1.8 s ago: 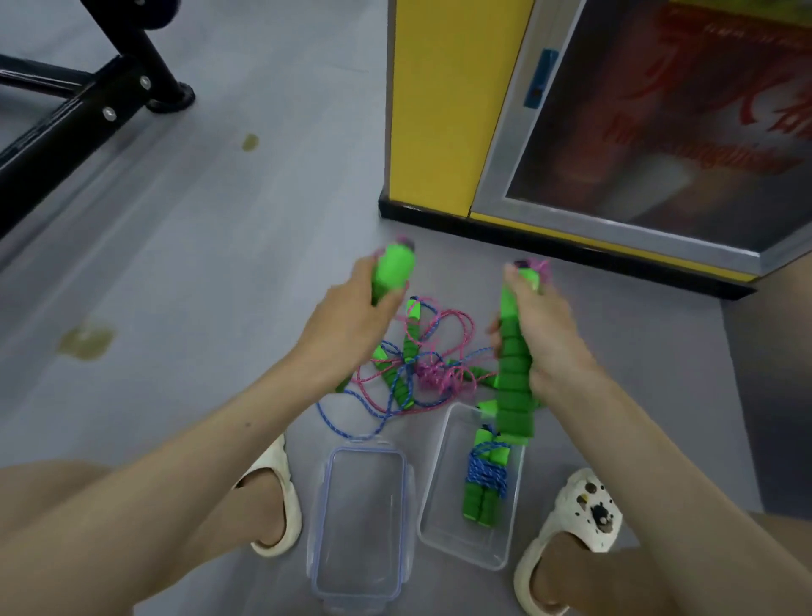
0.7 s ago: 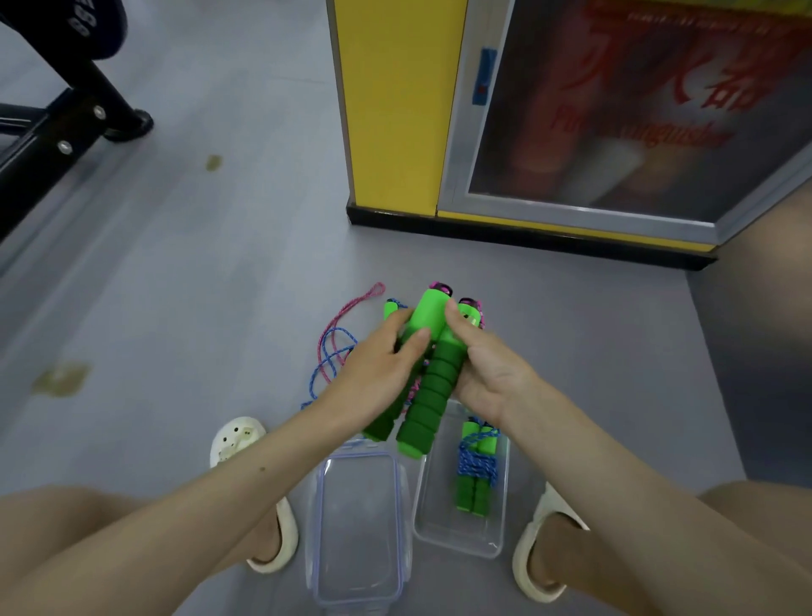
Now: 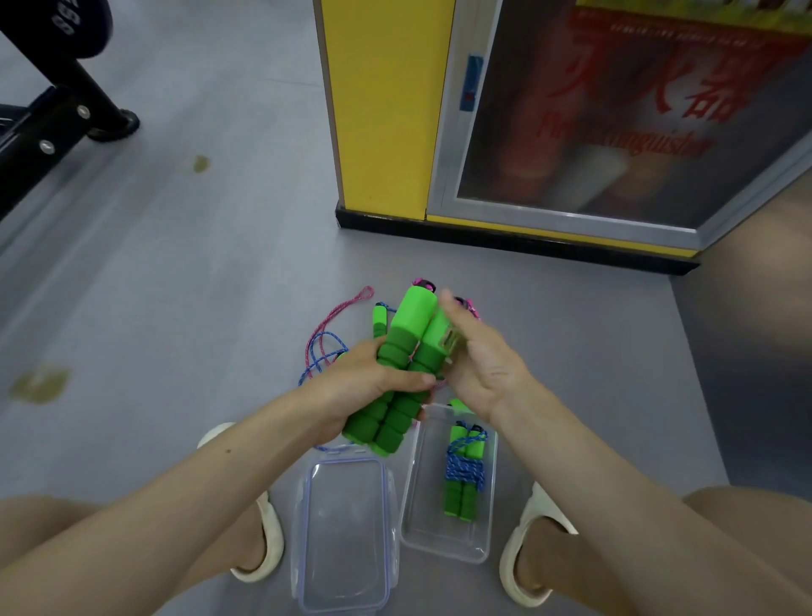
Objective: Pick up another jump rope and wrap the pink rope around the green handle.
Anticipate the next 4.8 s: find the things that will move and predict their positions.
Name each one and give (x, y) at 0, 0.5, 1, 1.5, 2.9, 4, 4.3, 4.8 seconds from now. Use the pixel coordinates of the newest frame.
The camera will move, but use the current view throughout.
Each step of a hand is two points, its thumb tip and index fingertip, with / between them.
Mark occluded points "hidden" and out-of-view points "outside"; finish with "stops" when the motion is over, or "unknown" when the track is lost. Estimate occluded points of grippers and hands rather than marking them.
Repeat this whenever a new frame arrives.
pink jump rope with green handles: (406, 361) (406, 360) (382, 336) (372, 323) (346, 300) (344, 293) (334, 295) (343, 323)
left hand: (432, 385)/(434, 370) (423, 385)/(440, 385) (403, 351)/(415, 348) (389, 333)/(410, 331) (374, 302)/(383, 301) (369, 294)/(375, 294) (362, 294)/(367, 294) (379, 334)/(367, 324)
right hand: (434, 296)/(416, 312) (444, 305)/(424, 320) (426, 306)/(417, 297) (431, 303)/(429, 280) (450, 282)/(438, 304) (411, 312)/(390, 319) (420, 309)/(412, 300) (397, 331)/(393, 359)

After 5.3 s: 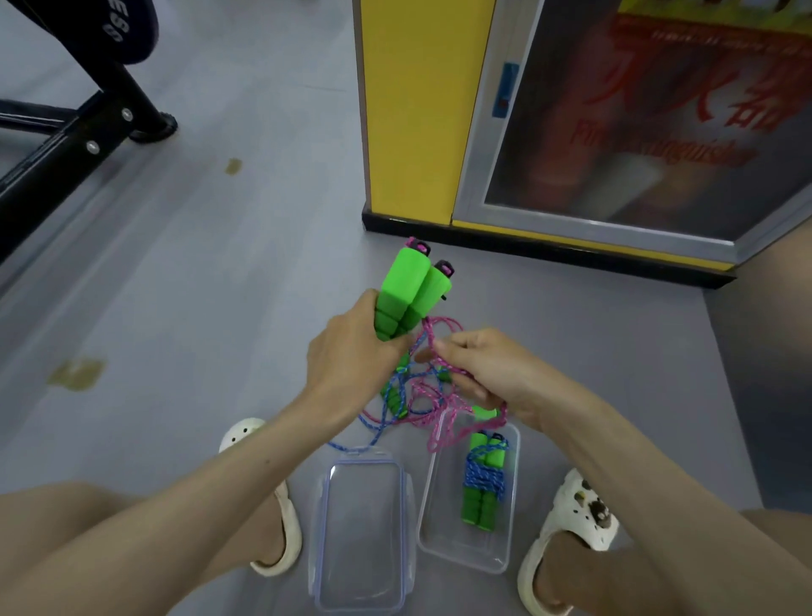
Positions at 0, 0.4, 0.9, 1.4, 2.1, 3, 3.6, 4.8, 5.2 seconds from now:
pink jump rope with green handles: (398, 315) (422, 329) (433, 336) (437, 347) (440, 340) (417, 313) (418, 315) (422, 313) (417, 302)
left hand: (413, 325)/(389, 316) (412, 358)/(408, 318) (393, 381)/(403, 320) (452, 329)/(454, 349) (456, 351)/(461, 356) (417, 333)/(406, 305) (380, 335)/(397, 270) (433, 353)/(446, 336) (413, 343)/(404, 318)
right hand: (431, 340)/(418, 365) (432, 359)/(423, 385) (427, 308)/(441, 372) (450, 297)/(457, 348) (466, 287)/(435, 309) (443, 330)/(436, 350) (435, 334)/(416, 348) (467, 281)/(438, 321) (443, 336)/(437, 331)

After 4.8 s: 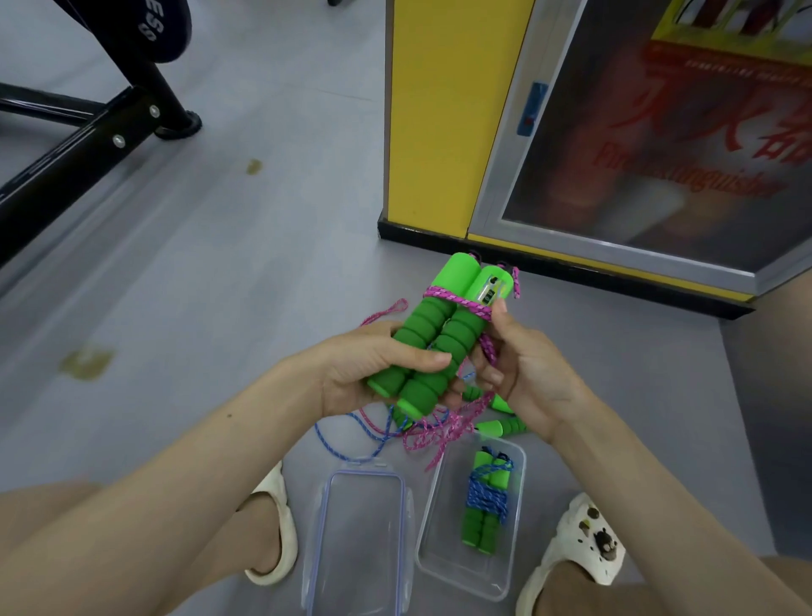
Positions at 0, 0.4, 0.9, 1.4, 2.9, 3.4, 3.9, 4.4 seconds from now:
pink jump rope with green handles: (441, 330) (435, 317) (422, 294) (421, 290) (396, 313) (431, 329) (446, 323) (446, 319)
left hand: (452, 372)/(464, 355) (430, 359)/(422, 333) (425, 328)/(414, 296) (426, 321)/(414, 282) (400, 355)/(393, 330) (429, 364)/(426, 332) (396, 349)/(415, 286) (387, 368)/(416, 294)
right hand: (490, 301)/(457, 338) (460, 354)/(453, 348) (454, 335)/(462, 324) (447, 327)/(445, 326) (446, 321)/(434, 323) (470, 346)/(460, 371) (459, 350)/(447, 359) (452, 343)/(445, 355)

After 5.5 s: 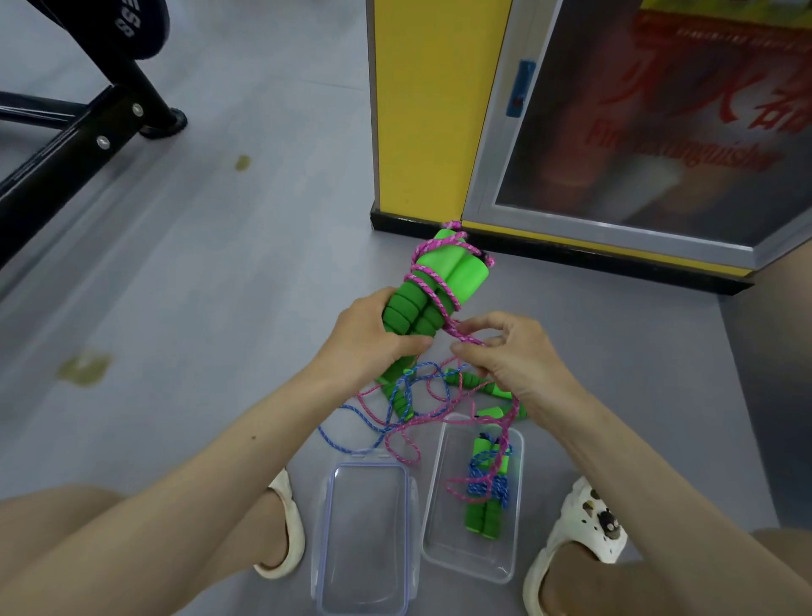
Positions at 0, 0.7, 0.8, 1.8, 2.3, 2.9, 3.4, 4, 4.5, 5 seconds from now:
pink jump rope with green handles: (425, 298) (440, 298) (434, 293) (428, 307) (434, 311) (432, 305) (427, 305) (444, 307) (432, 305) (439, 308)
left hand: (431, 340)/(422, 313) (430, 328)/(425, 281) (433, 335)/(424, 300) (351, 363)/(385, 298) (383, 338)/(406, 291) (440, 318)/(411, 282) (427, 342)/(414, 305) (429, 330)/(426, 288) (375, 359)/(393, 306) (365, 357)/(395, 296)
right hand: (450, 344)/(453, 332) (463, 328)/(456, 334) (471, 328)/(463, 332) (440, 328)/(425, 342) (440, 328)/(439, 344) (456, 296)/(463, 337) (450, 335)/(449, 345) (473, 329)/(464, 339) (462, 375)/(444, 365) (444, 328)/(448, 362)

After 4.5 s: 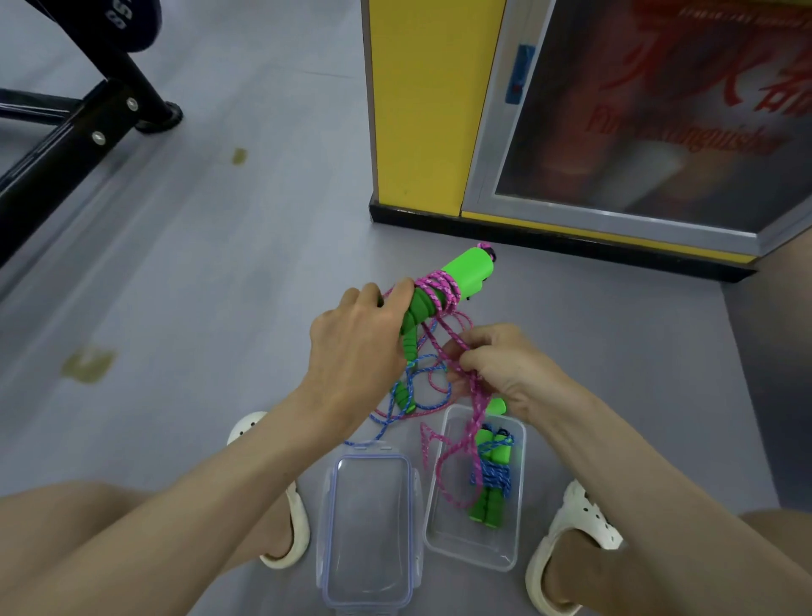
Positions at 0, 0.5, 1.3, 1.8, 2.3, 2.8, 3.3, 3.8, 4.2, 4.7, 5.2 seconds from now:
pink jump rope with green handles: (431, 296) (438, 299) (433, 319) (387, 292) (328, 292) (285, 280) (285, 275) (421, 295) (415, 307) (431, 300) (435, 302)
left hand: (375, 351)/(392, 297) (364, 349)/(394, 287) (436, 291)/(429, 298) (409, 291)/(407, 295) (352, 288)/(335, 281) (310, 271)/(300, 273) (312, 268)/(298, 267) (442, 299)/(436, 295) (437, 317)/(424, 298) (440, 329)/(420, 258) (427, 339)/(432, 256)
right hand: (462, 366)/(444, 356) (443, 319)/(447, 353) (445, 316)/(443, 355) (448, 361)/(452, 353) (484, 370)/(476, 381) (566, 319)/(559, 348) (546, 362)/(550, 374) (441, 345)/(435, 317) (448, 321)/(437, 334) (434, 337)/(431, 352) (440, 334)/(443, 364)

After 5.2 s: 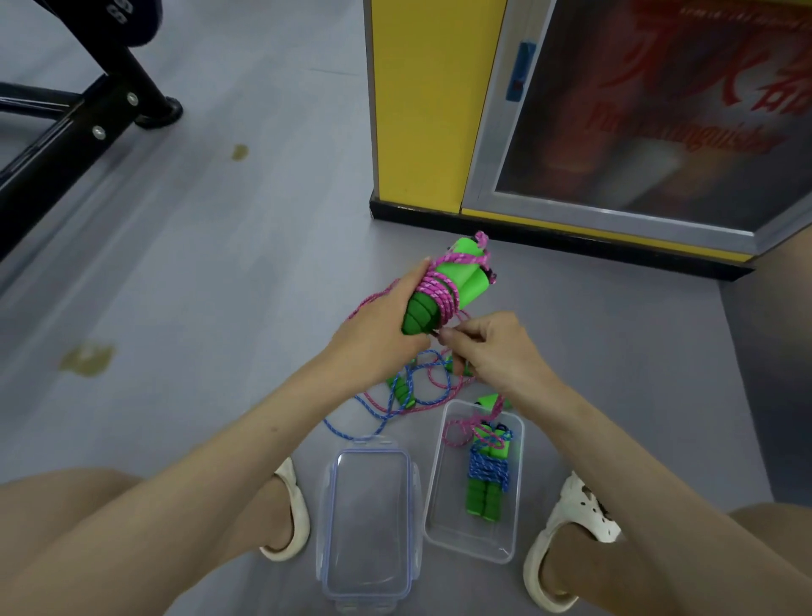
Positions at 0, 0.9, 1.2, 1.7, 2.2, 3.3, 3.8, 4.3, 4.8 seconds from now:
pink jump rope with green handles: (435, 296) (435, 297) (446, 297) (443, 292) (442, 289) (443, 300) (448, 295) (461, 290) (448, 288)
left hand: (427, 332)/(433, 250) (416, 331)/(394, 261) (435, 362)/(410, 279) (450, 333)/(445, 321) (445, 330)/(431, 307) (387, 371)/(394, 312) (409, 339)/(412, 254) (453, 347)/(440, 269) (461, 330)/(448, 307)
right hand: (440, 327)/(442, 357) (434, 319)/(428, 347) (441, 296)/(466, 339) (453, 301)/(459, 331) (474, 307)/(466, 332) (437, 333)/(421, 349) (450, 346)/(426, 339) (455, 294)/(459, 336) (459, 299)/(455, 337)

